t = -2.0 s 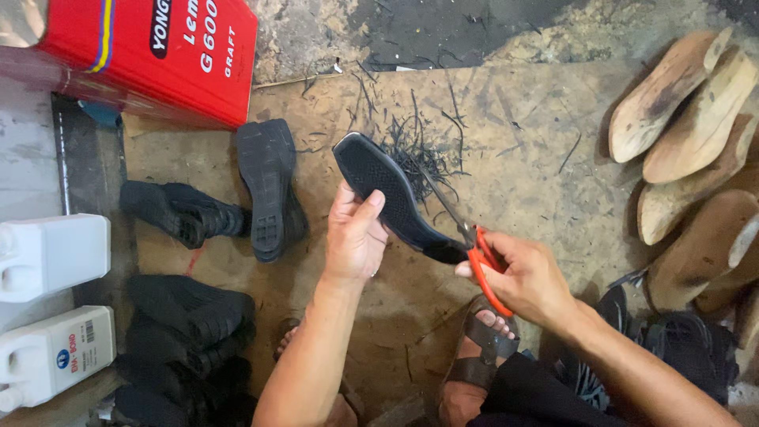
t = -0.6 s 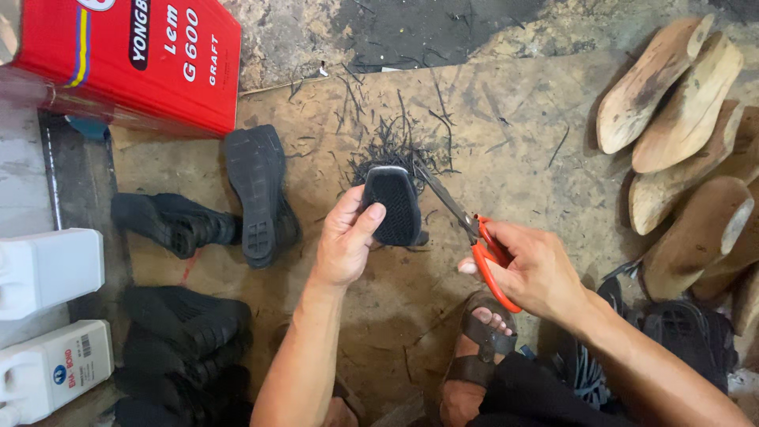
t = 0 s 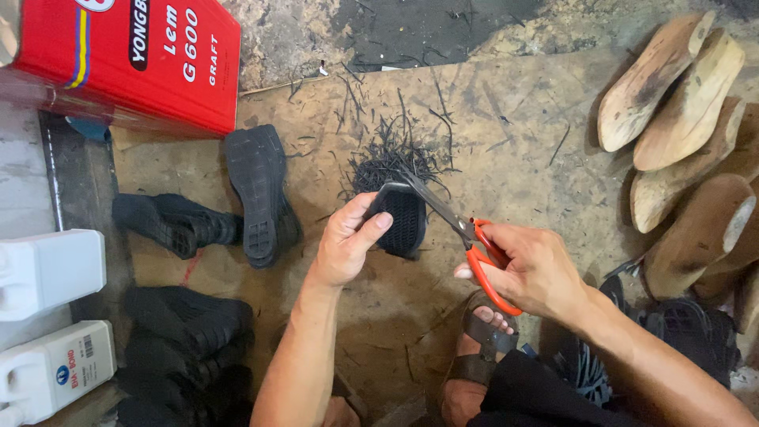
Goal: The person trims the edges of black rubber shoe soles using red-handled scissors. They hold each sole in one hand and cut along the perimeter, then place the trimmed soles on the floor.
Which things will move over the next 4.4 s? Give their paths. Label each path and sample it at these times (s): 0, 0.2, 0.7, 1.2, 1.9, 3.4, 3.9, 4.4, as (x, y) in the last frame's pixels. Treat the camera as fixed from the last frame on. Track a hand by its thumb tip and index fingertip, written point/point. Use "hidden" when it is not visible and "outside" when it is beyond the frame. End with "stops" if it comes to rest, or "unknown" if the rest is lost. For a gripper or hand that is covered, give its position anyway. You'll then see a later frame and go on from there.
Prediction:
red-handled scissors: (467, 232) (470, 241) (472, 247) (474, 248) (507, 190) (468, 240) (465, 246) (466, 249)
black rubber shoe sole: (400, 219) (387, 226) (380, 232) (382, 235) (452, 224) (385, 202) (361, 198) (353, 197)
left hand: (387, 218)/(395, 202) (378, 222)/(387, 202) (371, 229)/(381, 212) (373, 232)/(383, 214) (423, 237)/(428, 222) (384, 216)/(390, 201) (365, 212)/(368, 192) (358, 214)/(357, 191)
right hand: (460, 274)/(477, 239) (470, 282)/(493, 255) (479, 283)/(501, 260) (480, 283)/(506, 266) (477, 227)/(484, 211) (451, 279)/(473, 243) (458, 295)/(481, 254) (462, 288)/(492, 273)

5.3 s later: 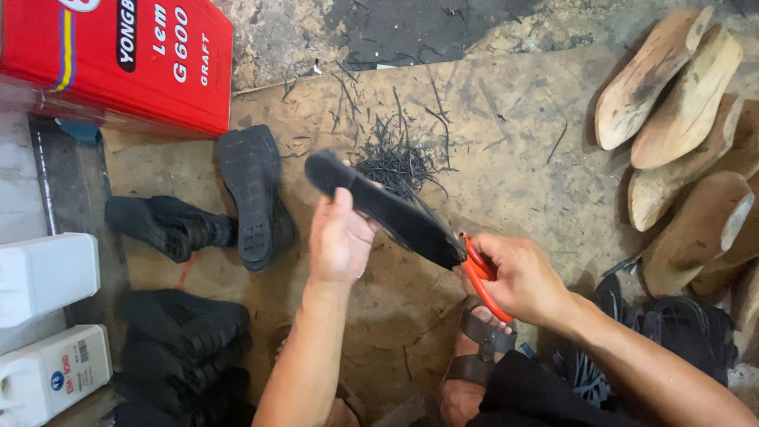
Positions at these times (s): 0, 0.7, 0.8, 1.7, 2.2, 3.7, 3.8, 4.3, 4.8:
red-handled scissors: (467, 255) (446, 231) (448, 232) (472, 243) (472, 244) (468, 228) (468, 225) (469, 231) (474, 233)
black rubber shoe sole: (383, 211) (409, 227) (411, 228) (376, 221) (376, 223) (391, 235) (386, 241) (384, 250) (378, 261)
left hand: (338, 191)/(352, 174) (396, 226)/(407, 208) (400, 227)/(409, 211) (372, 231)/(379, 194) (373, 232)/(378, 191) (364, 201)/(409, 214) (357, 200)/(403, 211) (368, 206)/(407, 227) (372, 212)/(405, 242)
right hand: (460, 273)/(473, 268) (439, 279)/(463, 229) (441, 280)/(461, 231) (473, 284)/(499, 265) (476, 282)/(503, 261) (465, 265)/(496, 240) (463, 264)/(493, 234) (472, 271)/(498, 235) (486, 272)/(500, 231)

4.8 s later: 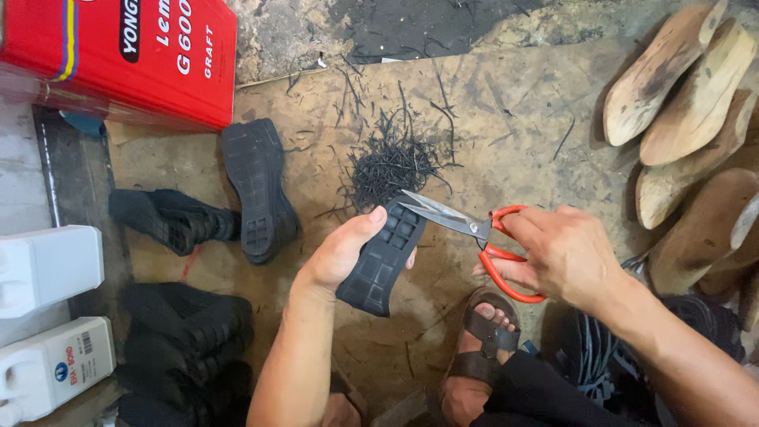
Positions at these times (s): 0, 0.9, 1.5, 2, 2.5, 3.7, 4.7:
red-handled scissors: (480, 230) (487, 204) (472, 211) (430, 243) (451, 194) (455, 197) (450, 191)
black rubber shoe sole: (383, 257) (300, 113) (263, 175) (257, 169) (272, 145) (326, 133) (268, 259)
stack of black rubber soles: (259, 190) (259, 190) (259, 190) (254, 181) (261, 171) (324, 140) (278, 261)
left hand: (377, 208)/(410, 239) (246, 127)/(211, 93) (250, 228)/(231, 223) (265, 166)/(271, 168) (283, 169)/(245, 153) (324, 170)/(293, 146) (253, 248)/(275, 242)
right hand: (491, 270)/(506, 228) (488, 235)/(519, 218) (476, 238)/(496, 215) (436, 263)/(440, 236) (445, 208)/(461, 188) stops

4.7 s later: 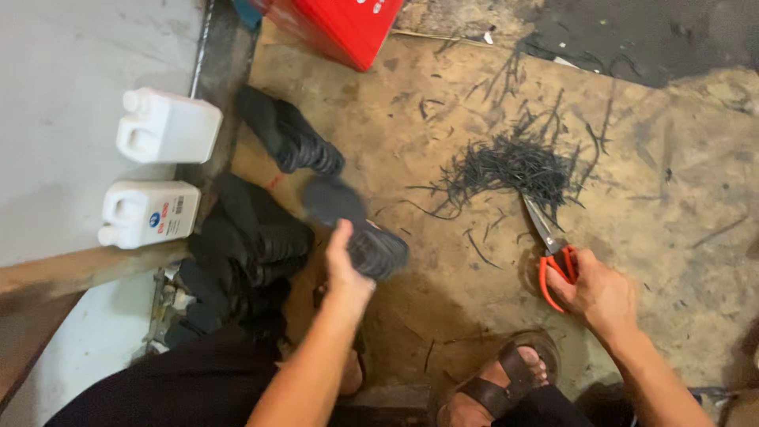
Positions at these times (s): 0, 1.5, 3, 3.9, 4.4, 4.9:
red-handled scissors: (554, 247) (560, 254) (559, 251) (555, 260) (558, 267) (544, 277)
black rubber shoe sole: (346, 223) (272, 179) stops
stack of black rubber soles: (356, 231) (288, 187) stops
stack of black rubber soles: (288, 134) (298, 139) (327, 123) (443, 152) (437, 195) (437, 195)
black rubber shoe sole: hidden hidden hidden (403, 139) (404, 181) (316, 342)
left hand: (342, 214)/(362, 216) (282, 101)/(273, 104) (349, 96)/(343, 95) (471, 133)/(448, 88) (458, 142)/(448, 113) (449, 183)/(470, 166)
right hand: (538, 261)/(570, 251) (545, 267)/(572, 244) (541, 263)/(572, 242) (539, 274)/(571, 247) (542, 282)/(576, 256) (514, 295)/(531, 293)

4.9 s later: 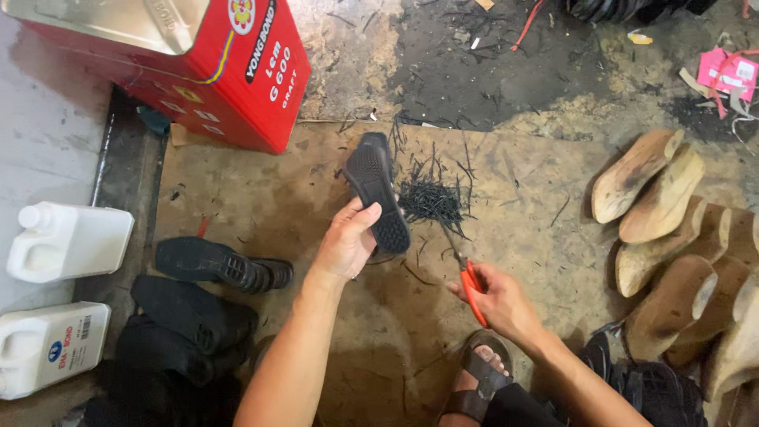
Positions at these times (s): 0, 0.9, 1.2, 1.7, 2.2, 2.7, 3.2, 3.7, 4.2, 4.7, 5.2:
red-handled scissors: (463, 263) (454, 277) (454, 275) (452, 277) (445, 283) (467, 270) (460, 277) (461, 286) stops
black rubber shoe sole: (377, 198) (296, 168) (321, 195) (344, 205) stops
black rubber shoe sole: (375, 142) (375, 142) (375, 142) (375, 142) (371, 181) (372, 190) (379, 193) (371, 191) (396, 206) stops
left hand: (378, 207)/(388, 192) (311, 186)/(290, 162) (339, 199)/(316, 178) (357, 202)/(343, 183) (373, 206)/(355, 187) (378, 205)/(375, 183) (390, 217)/(387, 194) (383, 220)/(380, 198) (405, 236)/(405, 216) (404, 235)/(405, 216) (398, 227)/(398, 213)
right hand: (448, 284)/(458, 280) (449, 299)/(457, 294) (449, 299)/(457, 295) (446, 295)/(459, 302) (444, 307)/(449, 298) (454, 294)/(467, 284) (448, 307)/(476, 296) (455, 317)/(477, 311) (454, 317)/(474, 306) (451, 314)/(475, 310) (453, 318)/(469, 306)

